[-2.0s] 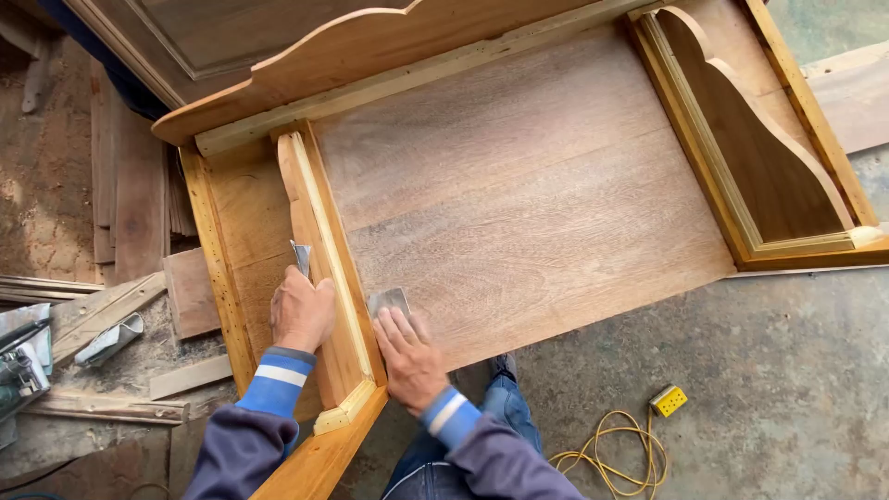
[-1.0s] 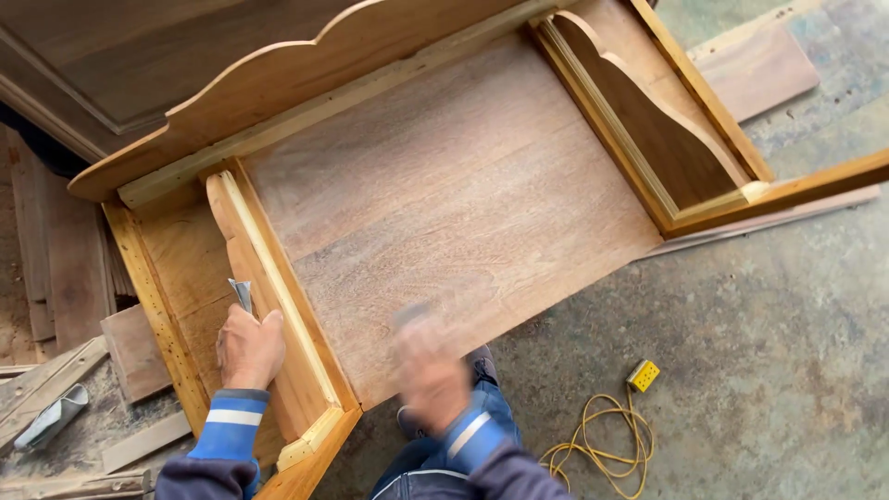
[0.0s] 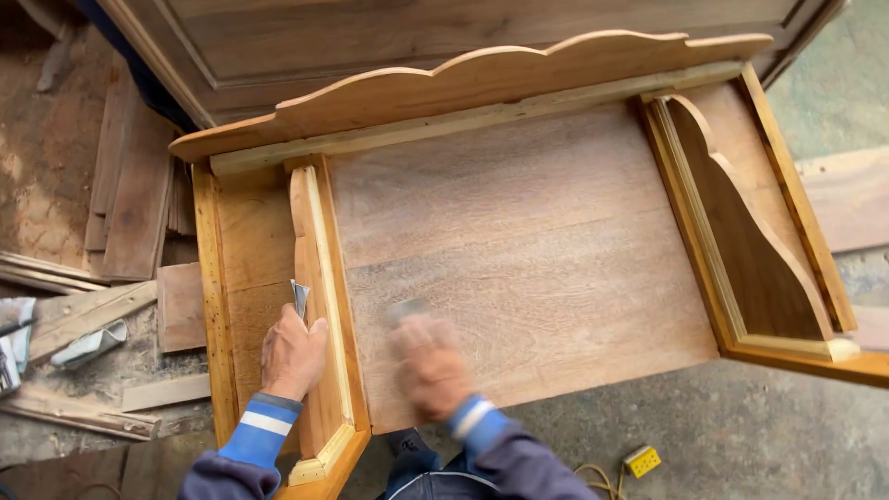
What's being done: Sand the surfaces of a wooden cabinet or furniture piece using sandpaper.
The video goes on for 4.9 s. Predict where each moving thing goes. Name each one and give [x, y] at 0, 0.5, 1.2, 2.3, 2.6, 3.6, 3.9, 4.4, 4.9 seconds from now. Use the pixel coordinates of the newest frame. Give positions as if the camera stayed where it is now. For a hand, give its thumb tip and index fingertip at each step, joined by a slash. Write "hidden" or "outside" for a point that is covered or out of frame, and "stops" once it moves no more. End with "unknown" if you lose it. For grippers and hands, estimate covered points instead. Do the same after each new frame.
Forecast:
folded grey sandpaper piece: [407, 314] [440, 279] [367, 270] [360, 275] [477, 259] [556, 171] [397, 241] [363, 257] [378, 342]
left hand: [324, 320]/[300, 320] [320, 314]/[301, 315] [310, 310]/[292, 312] [313, 306]/[299, 312] [313, 311]/[302, 318] stops
right hand: [407, 363]/[400, 331] [463, 322]/[439, 293] [398, 308]/[373, 287] [394, 328]/[372, 293] [499, 306]/[474, 274] [554, 201]/[545, 177] [389, 286]/[382, 251] [373, 290]/[344, 254] [393, 385]/[375, 354]

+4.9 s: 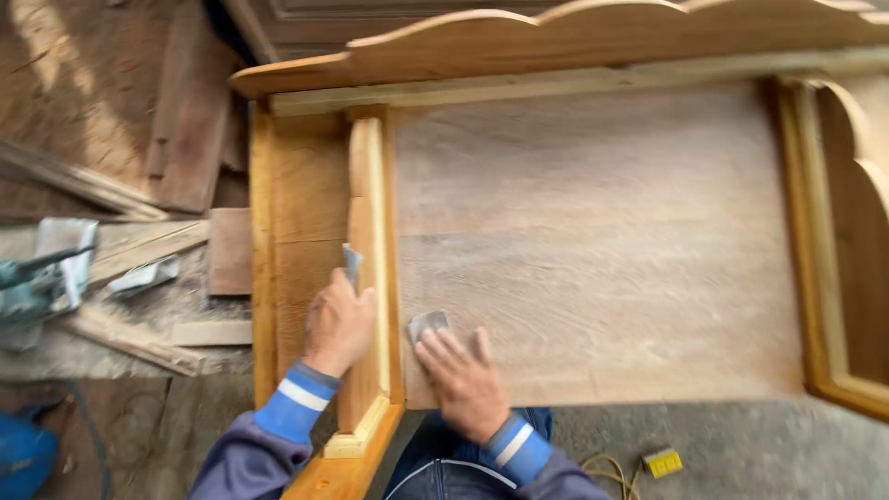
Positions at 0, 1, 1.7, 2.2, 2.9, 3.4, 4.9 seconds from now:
folded grey sandpaper piece: [429, 326] [750, 311] [745, 300] [743, 296] [752, 300] [655, 203] [763, 252]
folded grey sandpaper piece: [353, 262] [477, 294] [637, 280] [648, 218] [731, 222] [470, 212] [456, 216]
left hand: [372, 289]/[349, 286] [493, 307]/[457, 273] [645, 296]/[615, 250] [649, 234]/[623, 192] [731, 234]/[708, 186] [482, 234]/[449, 199] [470, 237]/[434, 204]
right hand: [439, 372]/[425, 338] [726, 339]/[731, 308] [724, 334]/[729, 301] [723, 328]/[727, 297] [734, 331]/[739, 300] [665, 251]/[640, 213] [732, 284]/[762, 254]

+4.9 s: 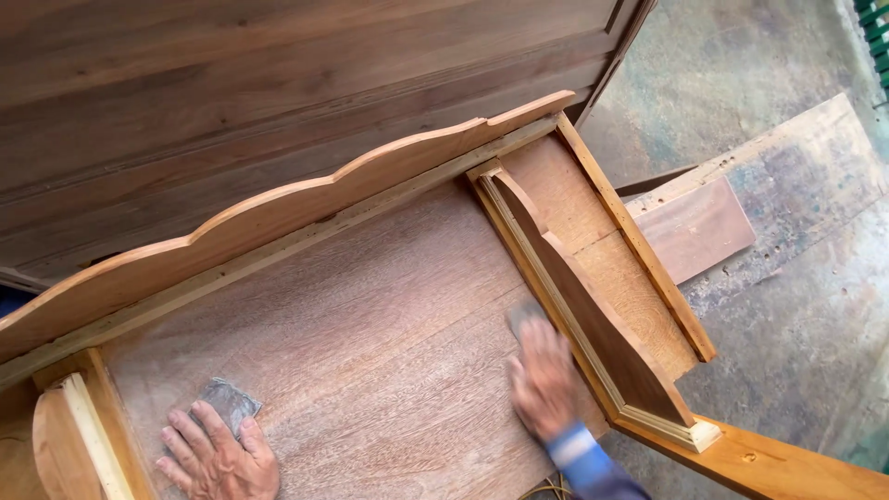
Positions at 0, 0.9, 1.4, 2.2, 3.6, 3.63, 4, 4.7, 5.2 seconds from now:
folded grey sandpaper piece: [526, 319] [503, 272] [491, 265] [478, 239] [576, 401] [577, 401] [553, 357] [304, 362] [359, 289]
folded grey sandpaper piece: [229, 404] [224, 404] [226, 408] [235, 418] [429, 255] [446, 264] [369, 469] outside outside
left hand: [254, 420]/[196, 405] [246, 421]/[190, 403] [247, 423]/[189, 405] [260, 437]/[202, 418] [436, 271]/[413, 237] [462, 286]/[441, 249] [384, 493]/[347, 457] outside outside
right hand: [515, 358]/[527, 322] [487, 324]/[506, 279] [468, 312]/[493, 270] [468, 286]/[485, 243] [560, 453]/[577, 412] [560, 452]/[578, 411] [529, 401]/[549, 357] [319, 405]/[296, 367] [376, 334]/[354, 295]

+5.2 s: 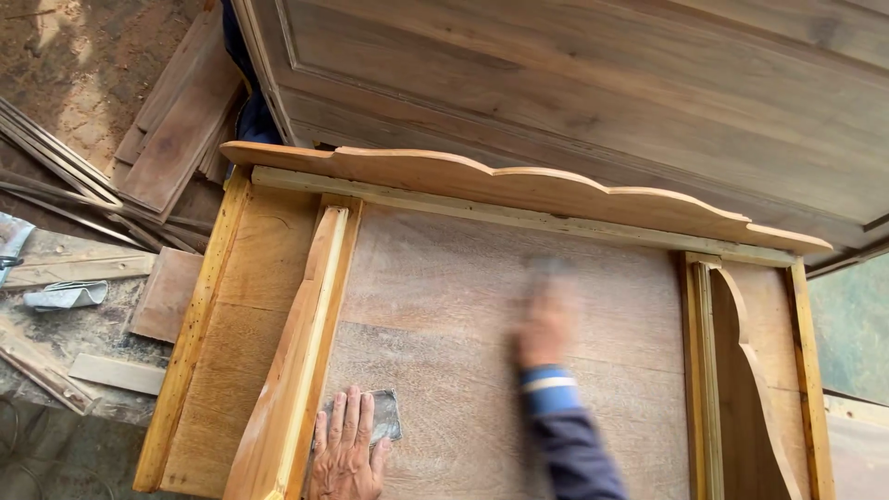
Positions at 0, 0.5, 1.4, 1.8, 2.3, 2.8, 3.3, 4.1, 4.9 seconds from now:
folded grey sandpaper piece: [547, 267] [612, 253] [406, 218] [565, 246] [575, 241] [392, 213] [478, 236] [406, 253] [354, 285]
folded grey sandpaper piece: [379, 415] [384, 415] [382, 415] [379, 415] [377, 412] [381, 411] [381, 415] [401, 452] [409, 448]
left hand: [387, 443]/[364, 397] [389, 444]/[367, 397] [390, 445]/[368, 398] [387, 442]/[364, 396] [387, 442]/[364, 396] [389, 444]/[366, 397] [390, 442]/[365, 396] [413, 466]/[382, 423] [428, 477]/[395, 427]
right hand: [533, 308]/[543, 268] [579, 272]/[609, 251] [399, 252]/[406, 218] [548, 268]/[565, 244] [578, 262]/[572, 252] [390, 244]/[404, 209] [462, 260]/[486, 225] [406, 279]/[403, 245] [344, 320]/[351, 272]

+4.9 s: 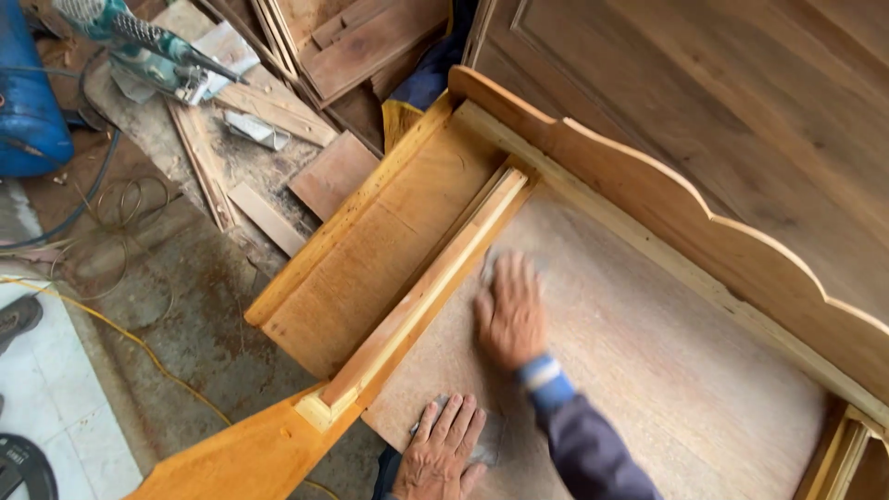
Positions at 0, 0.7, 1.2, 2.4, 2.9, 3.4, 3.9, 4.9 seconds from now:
folded grey sandpaper piece: [503, 265] [522, 237] [534, 326] [597, 366] [645, 402] outside outside [715, 499]
folded grey sandpaper piece: [476, 435] [476, 440] [459, 444] [453, 441] [446, 437] [428, 446] [442, 438] [446, 428]
left hand: [480, 470]/[475, 410] [480, 476]/[474, 414] [460, 474]/[462, 415] [442, 472]/[460, 417] [437, 468]/[452, 413] [419, 479]/[435, 419] [419, 479]/[470, 442] [433, 477]/[467, 427]
right hand: [480, 292]/[505, 252] [504, 256]/[522, 222] [513, 354]/[526, 326] [566, 376]/[587, 356] [608, 406]/[632, 397] outside outside outside

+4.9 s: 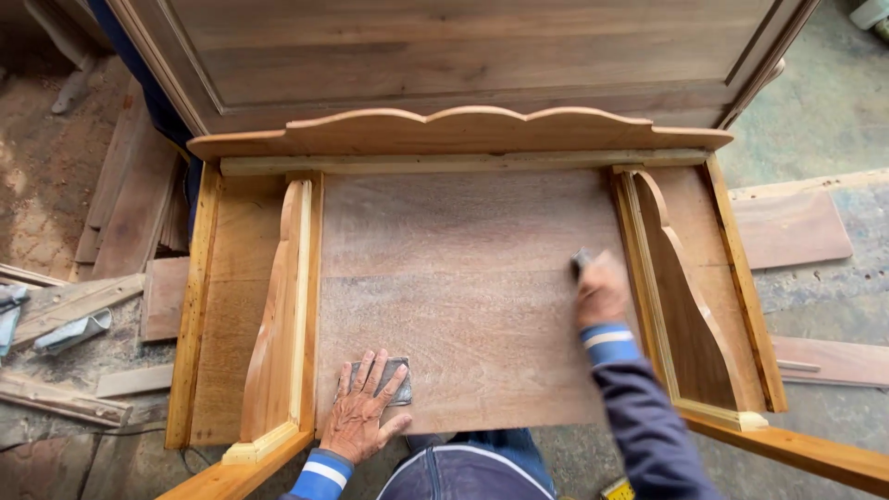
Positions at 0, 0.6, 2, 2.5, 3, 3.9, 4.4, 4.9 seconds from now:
folded grey sandpaper piece: [582, 264] [548, 238] [575, 220] [587, 181] [595, 213] [606, 321] [508, 193] [514, 204]
folded grey sandpaper piece: [390, 381] [381, 313] [374, 300] [382, 282] [390, 278] stops
left hand: [411, 420]/[402, 366] [398, 338]/[379, 296] [401, 324]/[372, 285] [410, 304]/[372, 267] stops
right hand: [592, 266]/[590, 274] [535, 265]/[541, 239] [563, 240]/[576, 222] [565, 209]/[586, 190] [565, 236]/[597, 213] [584, 356]/[607, 321] [493, 224]/[512, 198] [491, 233]/[521, 210]

